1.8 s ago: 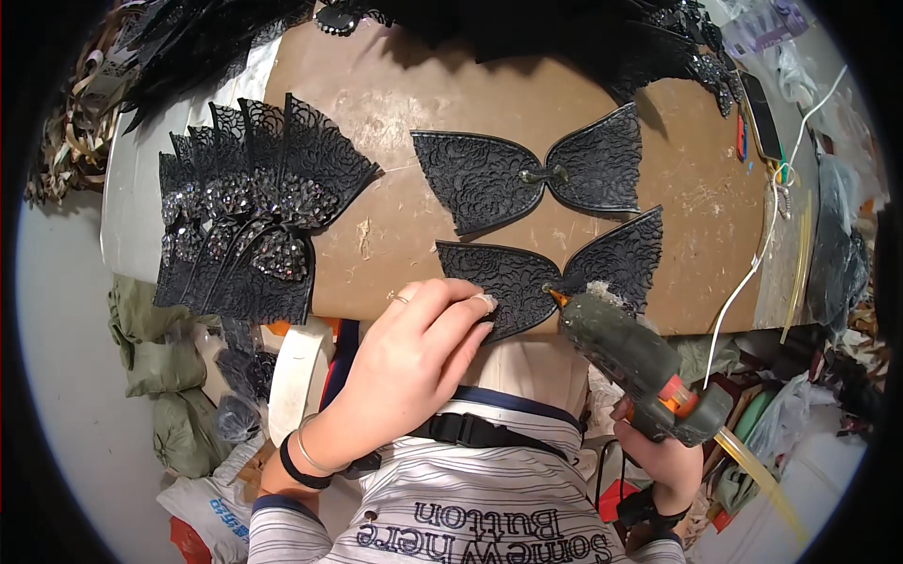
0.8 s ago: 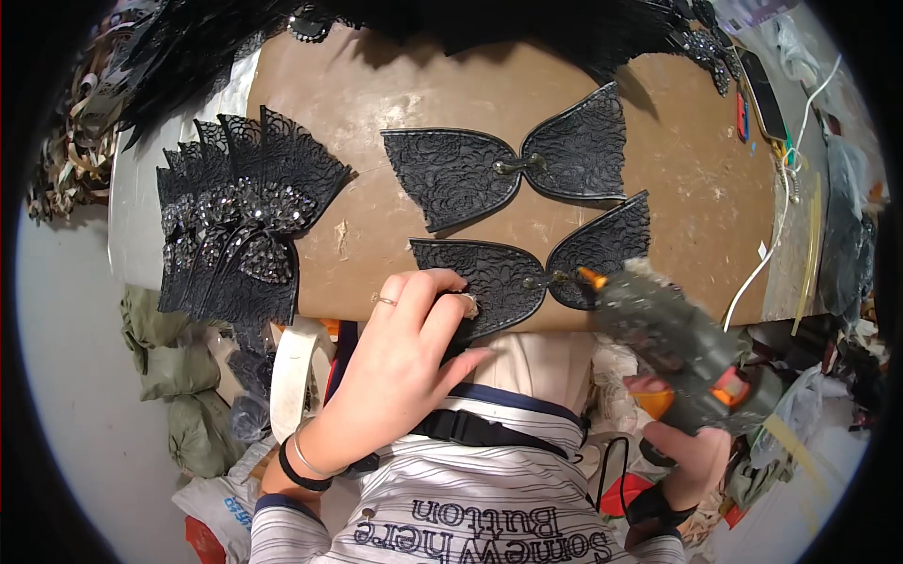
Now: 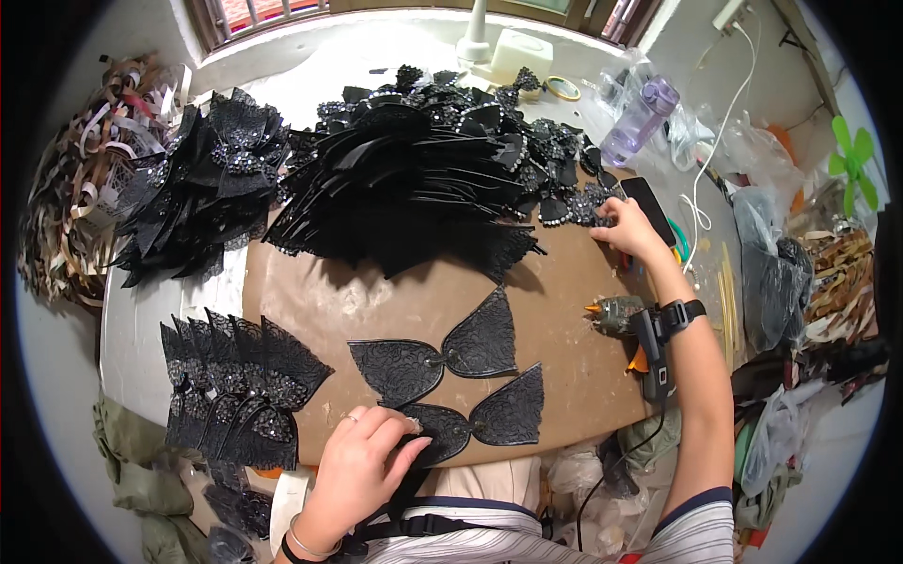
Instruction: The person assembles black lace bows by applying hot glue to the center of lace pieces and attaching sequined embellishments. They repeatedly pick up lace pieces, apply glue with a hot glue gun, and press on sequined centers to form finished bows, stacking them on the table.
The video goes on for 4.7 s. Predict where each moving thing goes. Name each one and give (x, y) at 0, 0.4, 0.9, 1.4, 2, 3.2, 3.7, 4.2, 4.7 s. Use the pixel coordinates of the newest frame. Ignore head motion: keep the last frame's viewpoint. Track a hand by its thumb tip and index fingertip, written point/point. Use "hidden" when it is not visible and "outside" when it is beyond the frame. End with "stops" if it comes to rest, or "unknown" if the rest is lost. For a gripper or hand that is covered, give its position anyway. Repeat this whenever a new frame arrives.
black lace bow piece: (442, 355) (442, 355) (442, 355) (442, 355) (437, 357) (347, 427) (298, 409) (306, 407) (306, 407)
small sequined bow: (590, 211) (539, 413) (442, 368) (439, 360) (439, 356) (348, 428) (297, 409) (306, 407) (306, 407)
small sequined bow: hidden hidden hidden hidden hidden hidden (574, 200) (596, 254) (478, 458)
left hand: (424, 447)/(409, 434) (474, 463)/(462, 398) (423, 382)/(404, 347) (421, 372)/(395, 351) (420, 363)/(419, 341) (339, 445)/(330, 422) (309, 432)/(287, 409) (408, 449)/(401, 408) (461, 473)/(443, 449)
right hand: (593, 233)/(603, 215) (544, 429)/(554, 387) (477, 371)/(482, 349) (466, 349)/(479, 340) (487, 347)/(509, 347) (358, 418)/(345, 396) (573, 231)/(570, 220) (613, 261)/(607, 254) (508, 460)/(516, 438)

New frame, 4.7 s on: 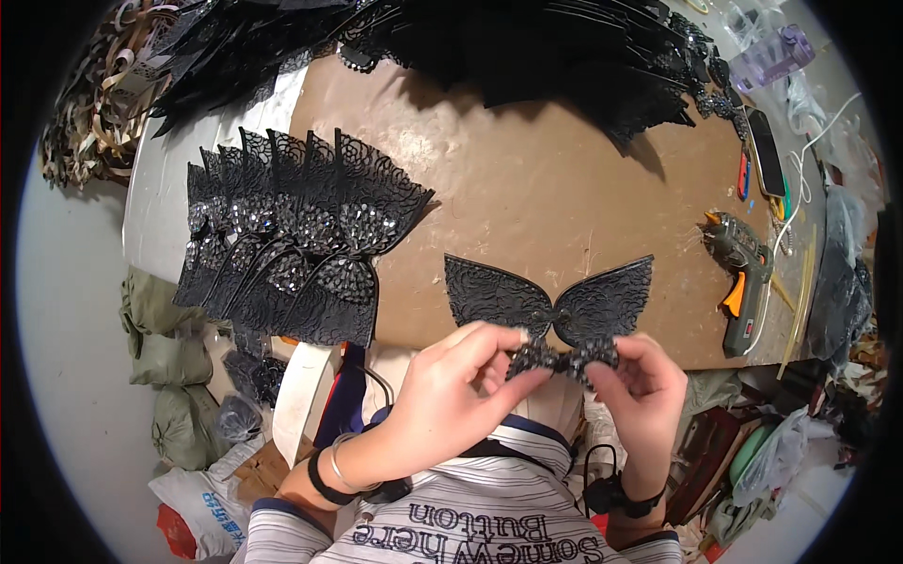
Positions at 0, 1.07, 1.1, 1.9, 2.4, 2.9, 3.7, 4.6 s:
black lace bow piece: (553, 310) (564, 308) (565, 306) (530, 358) (433, 339) (384, 256) stops
small sequined bow: (563, 362) (571, 314) (571, 313) (531, 356) (437, 338) (385, 256) stops
black lace bow piece: hidden hidden hidden hidden hidden hidden (657, 166) (588, 234)
black lace bow piece: hidden hidden hidden hidden hidden hidden (641, 199) (589, 312)
left hand: (533, 376)/(521, 340) (539, 299)/(544, 275) (537, 301)/(543, 275) (502, 374)/(506, 348) (422, 358)/(412, 340) (375, 288)/(367, 258) (608, 292)/(624, 188) (564, 229)/(568, 196)
right hand: (586, 373)/(604, 348) (591, 307)/(612, 325) (591, 311)/(611, 325) (554, 351)/(565, 311) (464, 323)/(467, 305) (582, 210)/(603, 191) (773, 168)/(767, 155) (735, 306)/(743, 296)

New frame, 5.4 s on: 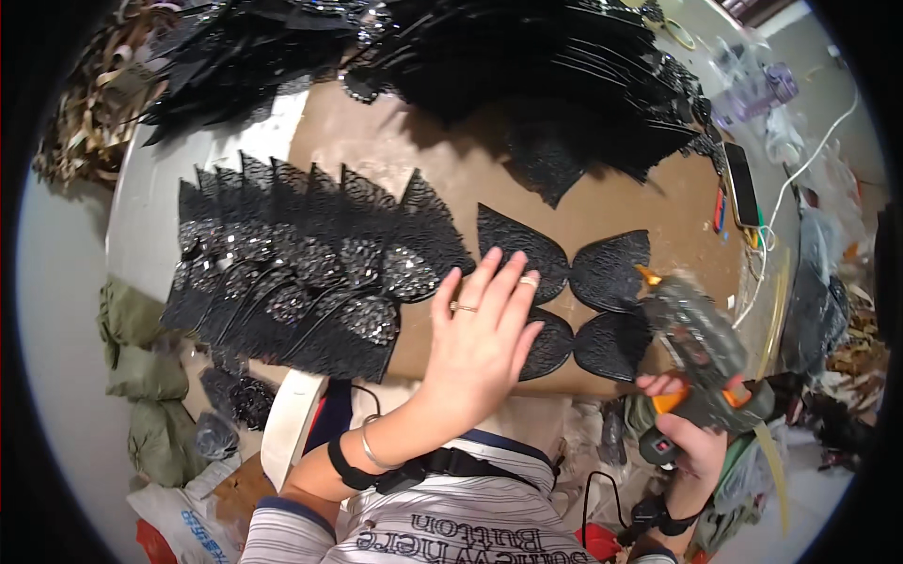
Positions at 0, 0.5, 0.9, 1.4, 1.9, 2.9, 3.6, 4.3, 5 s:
hot glue gun: (698, 347) (634, 336) (650, 336) (657, 339) (639, 408) (653, 402) (720, 282) stops
small sequined bow: hidden hidden hidden hidden hidden hidden (693, 146) (687, 122) (623, 343)
left hand: (531, 331)/(532, 279) (524, 341)/(530, 290) (522, 341)/(530, 289) (517, 339)/(526, 285) (513, 332)/(524, 281) (512, 330)/(523, 283) (516, 337)/(531, 289) (576, 350)/(603, 317) (599, 363)/(604, 327)
right hand: (662, 427)/(675, 378) (614, 407)/(628, 371) (631, 400)/(644, 381) (635, 413)/(649, 375) (618, 468)/(624, 443) (628, 457)/(639, 444) (749, 292)/(754, 308) (681, 130)/(688, 108) (675, 344)/(664, 330)

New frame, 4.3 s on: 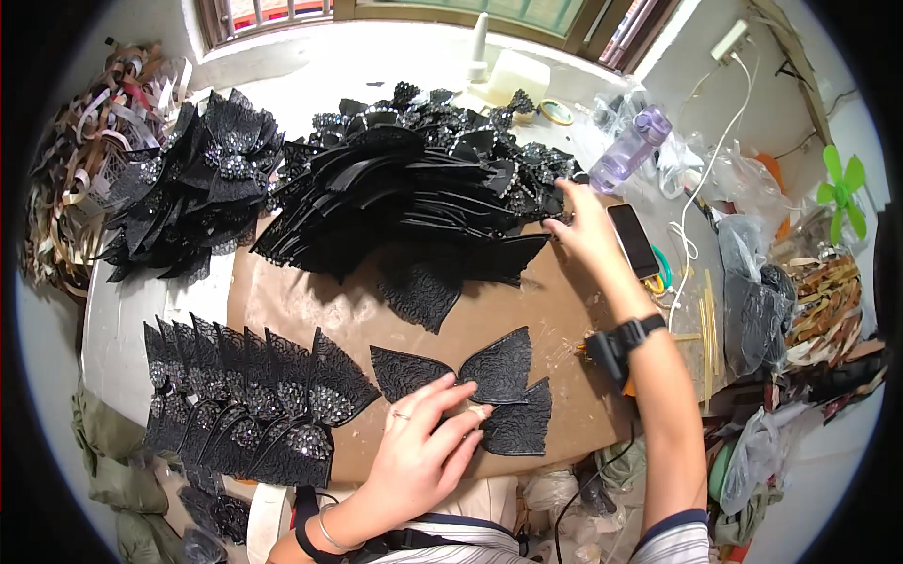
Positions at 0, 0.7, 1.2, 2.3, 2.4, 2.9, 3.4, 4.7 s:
small sequined bow: (562, 206) (513, 427) (464, 384) (468, 390) (468, 388) (464, 384) (455, 378) (458, 393)
small sequined bow: hidden hidden hidden hidden hidden hidden (571, 231) (478, 437)
left hand: (471, 442)/(482, 414) (489, 449)/(491, 419) (445, 388)/(430, 369) (457, 427)/(471, 390) (459, 431)/(470, 390) (457, 428)/(475, 383) (443, 409)/(456, 375) (462, 439)/(440, 429)
right hand: (557, 216)/(561, 193) (558, 418)/(547, 409) (489, 380)/(498, 374) (489, 364)/(501, 360) (478, 359)/(496, 356) (580, 280)/(576, 265) (567, 248)/(582, 237) (505, 436)/(513, 420)

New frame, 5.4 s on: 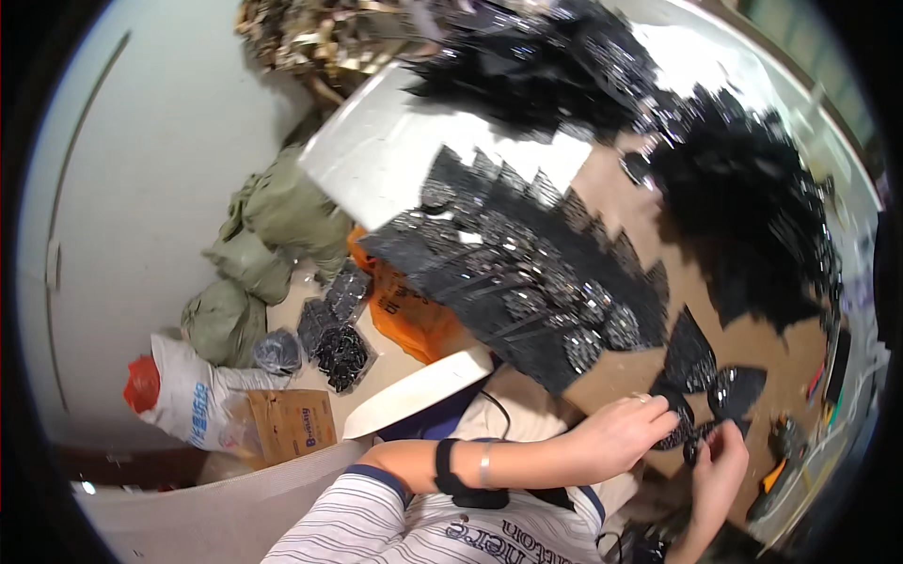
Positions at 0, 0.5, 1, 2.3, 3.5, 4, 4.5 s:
black lace bow with sequined center: (420, 211) (435, 222) (451, 235) (593, 375) (524, 346) (503, 321) (464, 293)
left hand: (647, 432)/(662, 415) (431, 238)/(413, 223) (447, 258)/(433, 222) (580, 392)/(584, 368) (531, 369)/(526, 350) (515, 352)/(515, 324) (480, 296)/(495, 300)
right hand: (708, 449)/(716, 446) (681, 374)/(683, 375) (466, 246)/(462, 211) (601, 391)/(619, 351) (556, 343)/(560, 320) (544, 307)/(551, 289) (522, 286)/(528, 261)

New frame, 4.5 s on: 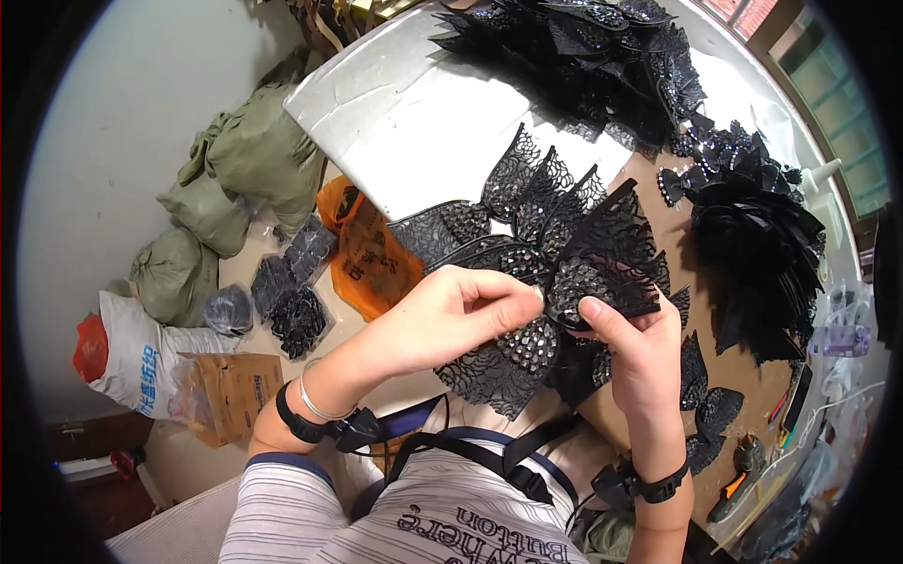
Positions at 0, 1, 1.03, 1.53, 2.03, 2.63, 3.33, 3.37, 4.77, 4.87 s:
black lace bow with sequined center: (549, 313) (337, 108) (340, 103) (343, 97) (343, 97) (343, 97) (343, 97) (343, 97) hidden hidden
black lace bow with sequined center: (490, 216) (490, 216) (490, 216) (490, 218) (536, 246) (556, 286) (554, 298) (551, 299) (352, 108) (351, 104)
left hand: (536, 306)/(538, 307) (342, 109)/(336, 106) (341, 108)/(334, 104) (479, 227)/(463, 199) (530, 274)/(515, 238) (552, 319)/(526, 285) (546, 325)/(533, 302) (544, 326)/(531, 303) (356, 114)/(341, 103) (357, 114)/(340, 96)
right hand: (585, 303)/(587, 273) (642, 343)/(640, 311) (647, 350)/(644, 324) (632, 345)/(621, 330) (569, 223)/(562, 188) (568, 257)/(575, 230) (567, 284)/(577, 247) (563, 287)/(574, 249) (702, 324)/(696, 307) (709, 333)/(706, 315)

